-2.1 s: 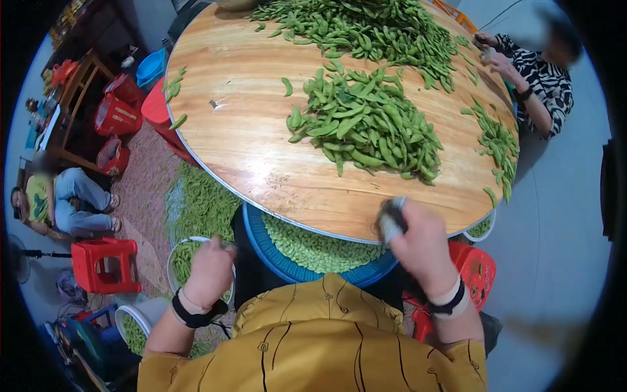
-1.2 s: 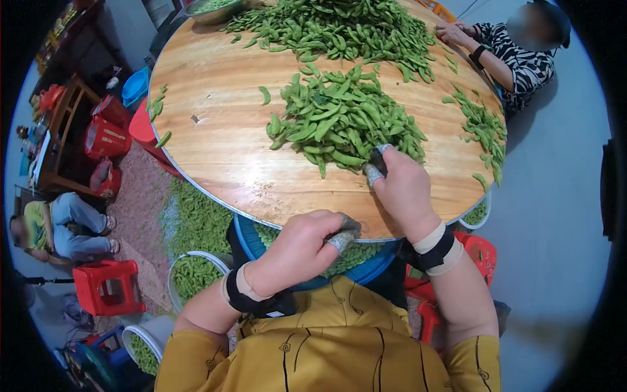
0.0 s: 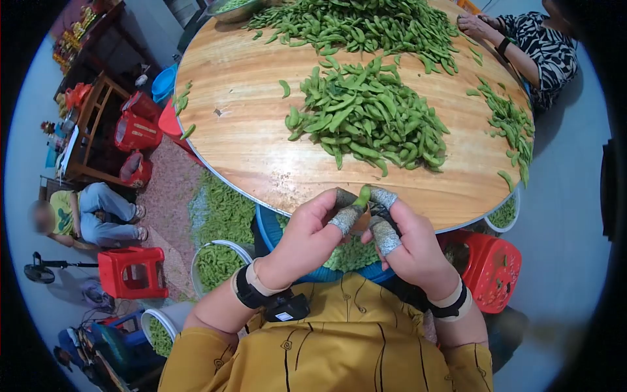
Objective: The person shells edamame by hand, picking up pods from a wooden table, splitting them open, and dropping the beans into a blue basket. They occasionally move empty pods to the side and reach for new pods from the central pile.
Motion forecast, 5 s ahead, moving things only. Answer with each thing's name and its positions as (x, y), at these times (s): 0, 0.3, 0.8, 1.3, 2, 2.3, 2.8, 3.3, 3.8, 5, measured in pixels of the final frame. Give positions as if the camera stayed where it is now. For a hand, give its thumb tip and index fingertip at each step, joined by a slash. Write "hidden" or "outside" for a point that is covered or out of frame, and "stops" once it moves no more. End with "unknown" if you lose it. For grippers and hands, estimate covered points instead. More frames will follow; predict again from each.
small black shelling tool: (380, 211) (388, 227) (390, 245) (391, 245) (375, 252) (367, 252) (361, 253) (366, 256) (363, 264) (384, 226)
green edamame pod: (362, 197) (366, 211) (368, 228) (372, 243) (358, 259) (329, 245) (338, 266) (339, 270) (310, 274) hidden
green edamame pod: (379, 165) (379, 165) (379, 165) (379, 165) (379, 165) (379, 165) (379, 165) (379, 165) (379, 165) (364, 215)
left hand: (353, 213)/(362, 205) (356, 230)/(365, 221) (356, 248)/(361, 237) (366, 259)/(362, 253) (340, 270)/(344, 268) (320, 259)/(323, 267) (329, 275)/(329, 272) (329, 279)/(334, 284) (297, 285)/(297, 278) (349, 230)/(363, 225)
right hand: (379, 230)/(368, 197) (385, 249)/(368, 210) (388, 266)/(367, 227) (387, 259)/(372, 244) (364, 263)/(377, 251) (367, 266)/(373, 256) (343, 266)/(352, 254) (349, 275)/(345, 263) (358, 274)/(351, 264) (381, 245)/(371, 213)

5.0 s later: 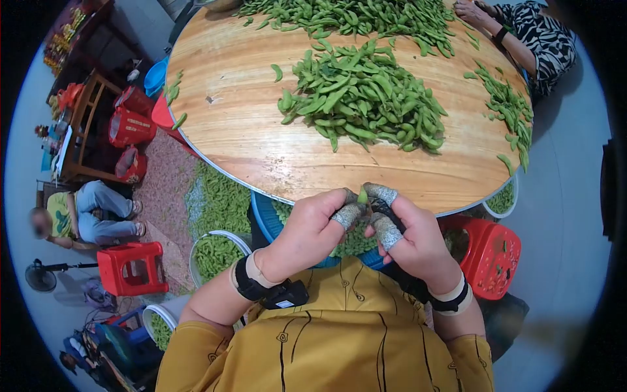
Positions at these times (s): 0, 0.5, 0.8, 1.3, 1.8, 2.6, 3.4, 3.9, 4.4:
small black shelling tool: (383, 209) (380, 206) (387, 215) (377, 225) (371, 181) (363, 215) (386, 204) (380, 216) (401, 166)
green edamame pod: (362, 198) (362, 204) (365, 208) (359, 228) hidden hidden hidden hidden hidden
green edamame pod: hidden hidden hidden hidden hidden (361, 156) (367, 189) (362, 211) hidden
left hand: (346, 214)/(361, 208) (347, 211)/(353, 207) (347, 200)/(366, 205) (345, 225)/(339, 241) (276, 233)/(271, 223) (359, 165)/(366, 170) (351, 207)/(358, 199) (347, 207)/(359, 217) (252, 238)/(247, 225)
right hand: (380, 229)/(368, 195) (380, 223)/(363, 198) (374, 226)/(362, 197) (360, 242)/(366, 225) (372, 189)/(369, 173) (371, 225)/(365, 192) (384, 230)/(368, 188) (376, 231)/(356, 205) (392, 174)/(395, 153)

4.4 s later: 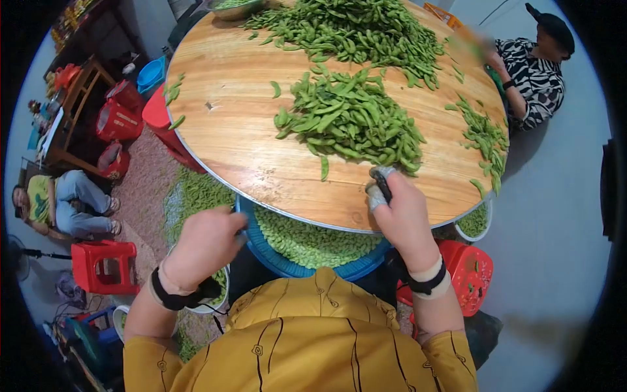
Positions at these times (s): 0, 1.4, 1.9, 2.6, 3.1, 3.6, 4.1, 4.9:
small black shelling tool: (382, 184) (402, 247) (364, 248) (355, 240) (351, 233) (353, 244) (325, 257) (344, 260)
green edamame pod: (324, 168) hidden (334, 223) (326, 225) (333, 229) (331, 253) (310, 271) hidden
left hand: (241, 241)/(237, 228) (181, 172)/(179, 164) (316, 238)/(325, 224) (316, 238)/(326, 235) (314, 234)/(321, 231) (320, 252)/(327, 257) (301, 264)/(299, 271) (329, 96)/(311, 87)
right hand: (374, 190)/(377, 173) (391, 249)/(396, 229) (358, 258)/(358, 231) (351, 257)/(341, 225) (350, 247)/(336, 221) (336, 258)/(330, 239) (321, 269)/(331, 259) (348, 266)/(346, 256)

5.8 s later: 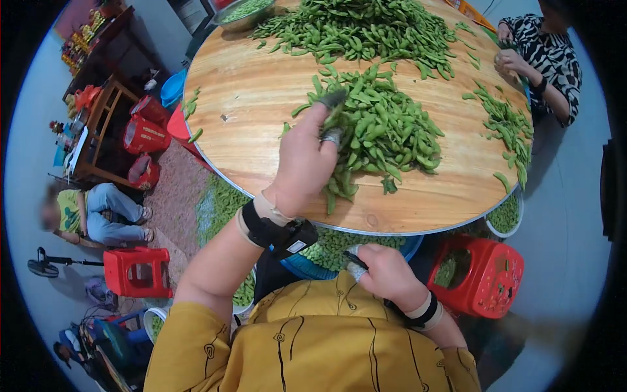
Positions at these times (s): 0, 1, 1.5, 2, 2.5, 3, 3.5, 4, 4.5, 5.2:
small black shelling tool: (356, 261) (377, 230) (367, 243) (368, 242) (364, 245) (368, 249) (362, 259) (359, 268) (419, 218) (411, 237)
green edamame pod: hidden (353, 244) (349, 232) (351, 238) (349, 242) (352, 254) (341, 256) (304, 267) hidden hidden
left hand: (329, 136)/(345, 111) (340, 253)/(347, 238) (335, 246)/(346, 237) (340, 249)/(348, 242) (343, 253)/(336, 246) (341, 263)/(345, 264) (328, 268)/(329, 265) (285, 273)/(288, 268) (336, 195)/(347, 186) (361, 223)/(369, 215)
right hand: (359, 269)/(359, 259) (368, 236)/(359, 234) (363, 260)/(351, 232) (365, 256)/(351, 232) (363, 259)/(347, 240) (362, 260)/(362, 243) (351, 268)/(362, 262) (360, 271)/(365, 264) (413, 222)/(417, 206) (404, 254)/(398, 216)

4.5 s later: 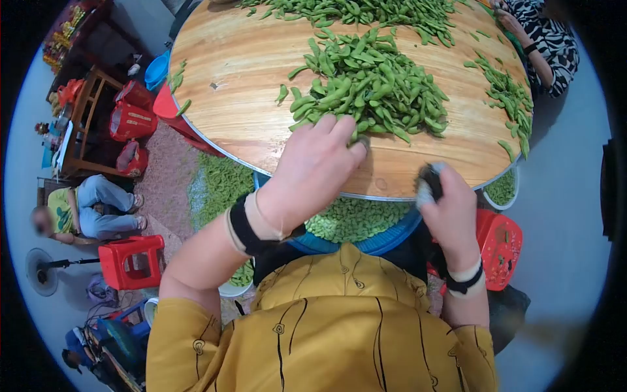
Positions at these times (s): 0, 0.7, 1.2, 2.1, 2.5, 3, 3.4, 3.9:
small black shelling tool: (431, 182) (428, 201) (398, 208) (386, 215) (382, 219) (394, 219) (381, 219) (388, 187)
green edamame pod: hidden hidden (375, 201) (363, 213) (367, 221) (359, 212) (359, 220) hidden
left hand: (346, 157)/(357, 146) (376, 186)/(383, 178) (359, 215)/(365, 205) (350, 201)/(362, 215) (351, 232)/(360, 238) (342, 220)/(354, 221) (335, 228)/(344, 201) (242, 250)/(249, 241)
right hand: (426, 186)/(430, 169) (421, 220)/(412, 179) (397, 224)/(380, 190) (382, 226)/(365, 208) (370, 231)/(384, 216) (378, 223)/(388, 211) (367, 233)/(370, 219) (375, 193)/(383, 179)

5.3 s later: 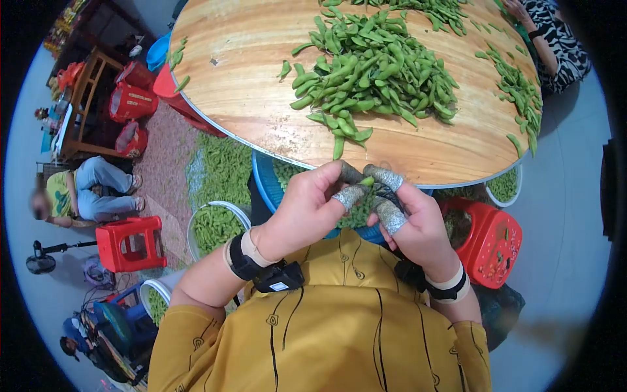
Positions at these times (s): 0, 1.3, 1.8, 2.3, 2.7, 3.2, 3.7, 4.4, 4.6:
small black shelling tool: (388, 196) (389, 208) (380, 213) (376, 198) (395, 146) (396, 172) (394, 191) (393, 173) (385, 154)
green edamame pod: (366, 182) (359, 203) (355, 205) hidden hidden hidden hidden hidden hidden
green edamame pod: hidden hidden hidden (361, 135) (373, 142) (370, 163) (377, 183) hidden hidden
left hand: (357, 193)/(364, 182) (347, 215)/(355, 221) (330, 212)/(340, 193) (265, 227)/(276, 217) (306, 212)/(308, 190) (362, 180)/(369, 174) (361, 187)/(372, 187) (284, 233)/(275, 227) (256, 224)/(247, 213)
right hand: (382, 210)/(367, 177) (369, 212)/(370, 192) (368, 225)/(372, 215) (367, 208)/(373, 196) (381, 149)/(385, 138) (391, 182)/(380, 160) (391, 197)/(371, 181) (380, 180)/(383, 155) (378, 156)/(382, 140)

